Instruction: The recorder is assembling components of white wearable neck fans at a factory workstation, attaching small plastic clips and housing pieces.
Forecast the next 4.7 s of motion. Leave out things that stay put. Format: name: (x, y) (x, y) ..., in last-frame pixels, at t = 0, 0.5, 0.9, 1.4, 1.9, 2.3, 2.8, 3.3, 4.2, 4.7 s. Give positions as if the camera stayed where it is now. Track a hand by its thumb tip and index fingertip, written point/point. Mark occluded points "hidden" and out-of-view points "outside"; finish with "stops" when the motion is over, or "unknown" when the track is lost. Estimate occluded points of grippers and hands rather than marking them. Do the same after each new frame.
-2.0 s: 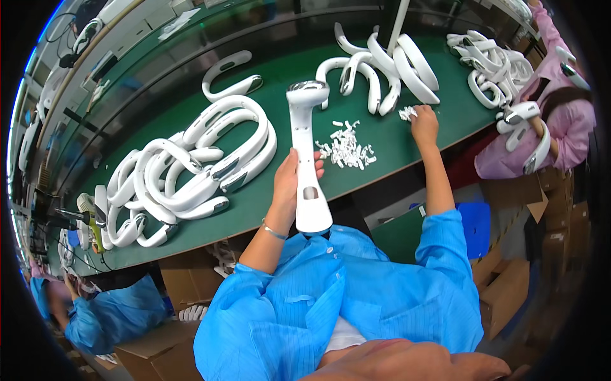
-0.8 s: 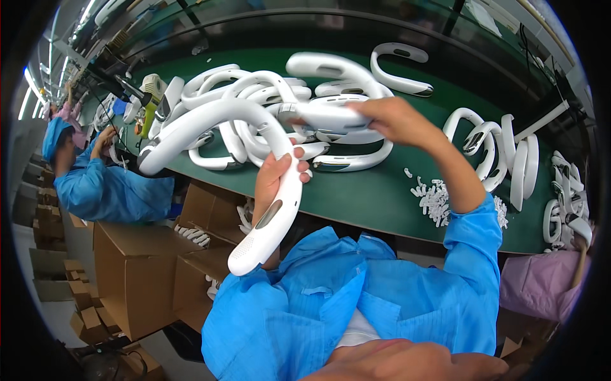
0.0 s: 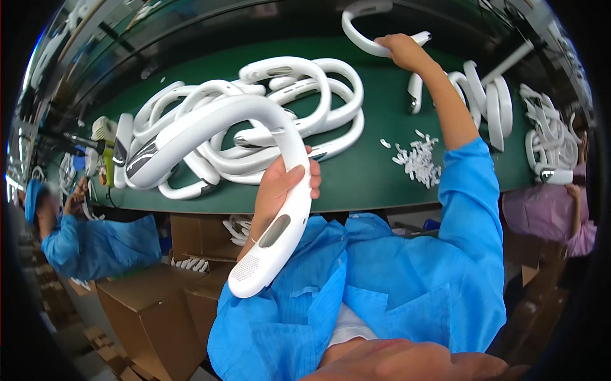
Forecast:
white neck fan with chrome tip: (269, 112) (355, 125) (368, 137) (383, 140) (396, 142) (397, 148) (404, 147) (397, 145) (391, 144) (391, 145)
white neck fan with chrome tip: (363, 42) (391, 112) (399, 114) stops
small white plastic clip: hidden (389, 148) (388, 146) (411, 172) (413, 180) (414, 186) (417, 176) (422, 169) (416, 175) (410, 176)
left hand: (301, 168)/(308, 147) (365, 171)/(367, 159) (371, 177)/(372, 154) (390, 169)/(387, 146) (398, 177)/(397, 151) (393, 187)/(399, 157) (405, 179)/(408, 160) (401, 172)/(401, 160) (400, 165)/(398, 159) (401, 167)/(394, 153)
right hand: (390, 51)/(378, 42) (421, 122)/(415, 113) (382, 141)/(382, 134) (404, 160)/(401, 157) (402, 174)/(402, 163) (407, 180)/(405, 174) (415, 166)/(412, 162) (419, 158)/(417, 149) (412, 165)/(410, 154) (405, 164)/(405, 157)

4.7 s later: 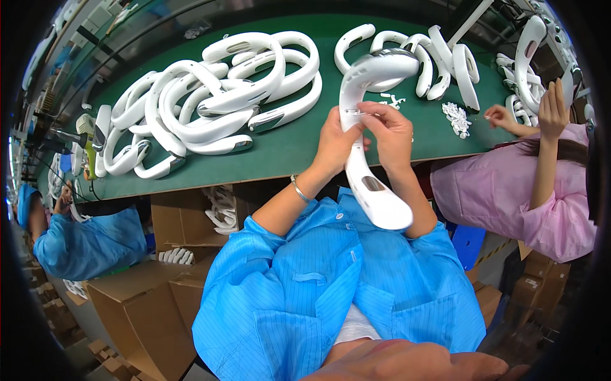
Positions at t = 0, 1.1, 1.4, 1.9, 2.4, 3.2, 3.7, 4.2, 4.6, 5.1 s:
white neck fan with chrome tip: (350, 101) (387, 117) (407, 120) (407, 112) (408, 88) (412, 90) (417, 99) (429, 97) (436, 112) (451, 131)
left hand: (363, 123)/(356, 111) (364, 123)/(370, 124) (375, 131)/(382, 131) (383, 138)/(380, 126) (382, 122)/(379, 109) (383, 127)/(382, 112) (389, 130)/(391, 119) (389, 131)/(395, 125) (396, 145)/(401, 138) (403, 161)/(412, 135)
right hand: (365, 117)/(365, 110) (372, 127)/(367, 113) (386, 128)/(384, 116) (449, 120)/(451, 117) (411, 139)/(413, 129) (389, 130)/(388, 126) (394, 138)/(393, 122) (394, 135)/(393, 117) (397, 150)/(396, 132) (405, 156)/(409, 127)

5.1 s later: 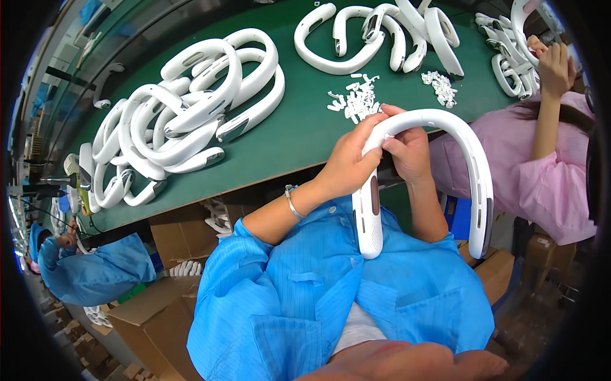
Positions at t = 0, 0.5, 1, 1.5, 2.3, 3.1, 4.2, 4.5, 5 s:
white neck fan with chrome tip: (420, 117) (425, 121) (410, 101) (378, 72) (496, 45) (492, 52) stops
white neck fan with chrome tip: (234, 72) (234, 72) (234, 72) (234, 72) (234, 72) (232, 71) (317, 45) (320, 62) (321, 54)
small white plastic clip: hidden hidden hidden hidden hidden (356, 76) (337, 70) (342, 72) (350, 71)
left hand: (380, 148)/(386, 117) (379, 151)/(389, 115) (374, 139)/(377, 113) (366, 95)/(372, 92) (349, 61)/(344, 48) (238, 97)/(225, 80) (301, 76)/(315, 70) (327, 91)/(336, 90) (319, 75)/(328, 79)
right hand: (383, 141)/(384, 108) (387, 143)/(389, 111) (373, 128)/(372, 112) (393, 132)/(365, 136) (478, 54)/(476, 57) (368, 88)/(363, 83) (343, 75)/(340, 71) (348, 74)/(342, 76) (358, 71)/(353, 71)

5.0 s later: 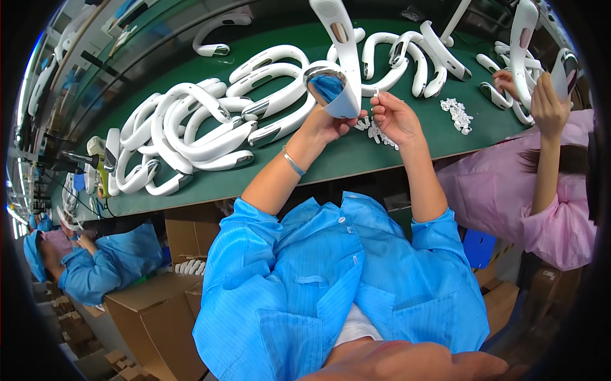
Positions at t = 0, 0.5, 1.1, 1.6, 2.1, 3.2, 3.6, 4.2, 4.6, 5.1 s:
white neck fan with chrome tip: (350, 76) (355, 96) (366, 104) (375, 106) (375, 119) (379, 104) (382, 120) (390, 105) (400, 111) (415, 79)
small white plastic clip: (376, 94) (369, 95) (372, 107) hidden hidden hidden hidden hidden hidden hidden
left hand: (347, 95)/(355, 100) (362, 127)/(360, 107) (373, 134)/(367, 111) (374, 137)/(372, 104) (371, 122)/(376, 122) (377, 124)/(372, 108) (377, 126)/(383, 116) (384, 132)/(386, 111) (390, 141)/(390, 119) (402, 88)/(403, 80)
right hand: (383, 94)/(378, 95) (378, 98)/(374, 95) (376, 105)/(376, 104) (382, 119)/(378, 109) (399, 113)/(398, 107) (424, 120)/(422, 117) (387, 134)/(386, 131) (393, 135)/(399, 121) (399, 138)/(387, 134) (424, 136)/(405, 129)

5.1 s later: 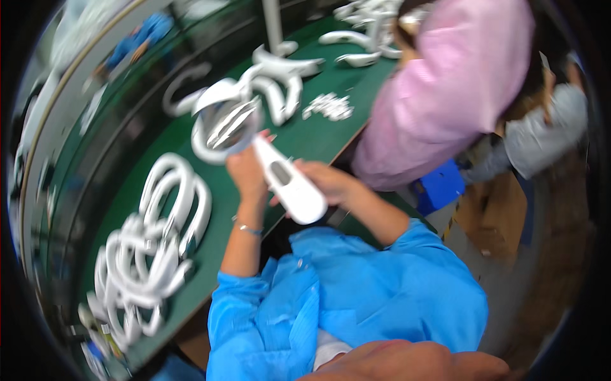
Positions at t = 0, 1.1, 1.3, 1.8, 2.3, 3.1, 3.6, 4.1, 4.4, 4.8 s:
white neck fan with chrome tip: (246, 129) (369, 58) (365, 46) stops
white neck fan with chrome tip: (169, 98) (178, 89) (183, 89) (141, 104) (207, 172) (241, 177) (242, 181) (248, 182) (252, 175) (250, 191)
small white plastic clip: hidden hidden hidden (297, 171) (289, 161) (273, 169) (273, 190) hidden hidden hidden
left hand: (252, 137)/(250, 128) (190, 90)/(179, 98) (192, 90)/(191, 93) (152, 105)/(158, 102) (235, 180)/(237, 170) (265, 185)/(261, 175) (275, 197)/(269, 177) (275, 199)/(268, 180) (275, 199)/(269, 180) (266, 188)/(269, 182)
right hand: (293, 161)/(277, 167) (359, 62)/(361, 67) (358, 85)/(361, 82) (302, 171)/(298, 167) (293, 156)/(292, 156) (278, 167)/(273, 164) (280, 184)/(276, 182) (279, 195)/(279, 192) (282, 193)/(274, 184) (275, 183)/(270, 182)

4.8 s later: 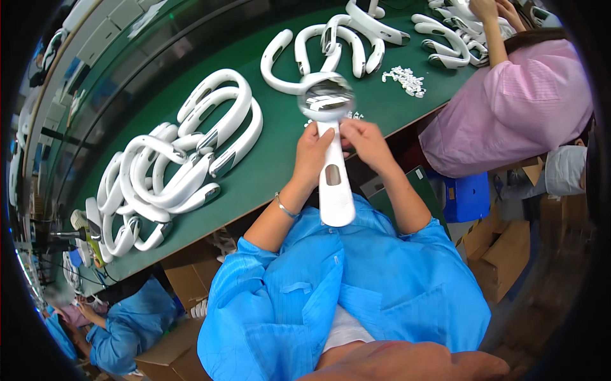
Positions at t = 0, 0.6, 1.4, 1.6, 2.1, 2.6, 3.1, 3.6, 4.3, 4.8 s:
white neck fan with chrome tip: (284, 87) (284, 87) (284, 87) (284, 87) (284, 87) (284, 87) (284, 87) (284, 87) (279, 94) (262, 87)
white neck fan with chrome tip: (327, 124) (340, 78) (356, 92) (355, 97) (360, 96) (369, 102) (369, 94) (415, 48) (463, 43) (471, 35)
left hand: (332, 130)/(336, 125) (342, 103)/(341, 101) (361, 114)/(355, 98) (360, 116)/(353, 99) (359, 113)/(360, 103) (364, 118)/(368, 109) (357, 105)/(361, 103) (393, 52)/(391, 56) (274, 77)/(254, 70) (253, 51)/(240, 48)
right hand: (342, 128)/(336, 126) (388, 78)/(388, 71) (361, 102)/(357, 97) (361, 106)/(358, 100) (374, 113)/(383, 87) (396, 120)/(383, 98) (364, 106)/(357, 95) (406, 102)/(383, 95) (462, 46)/(466, 60) (408, 76)/(405, 71)

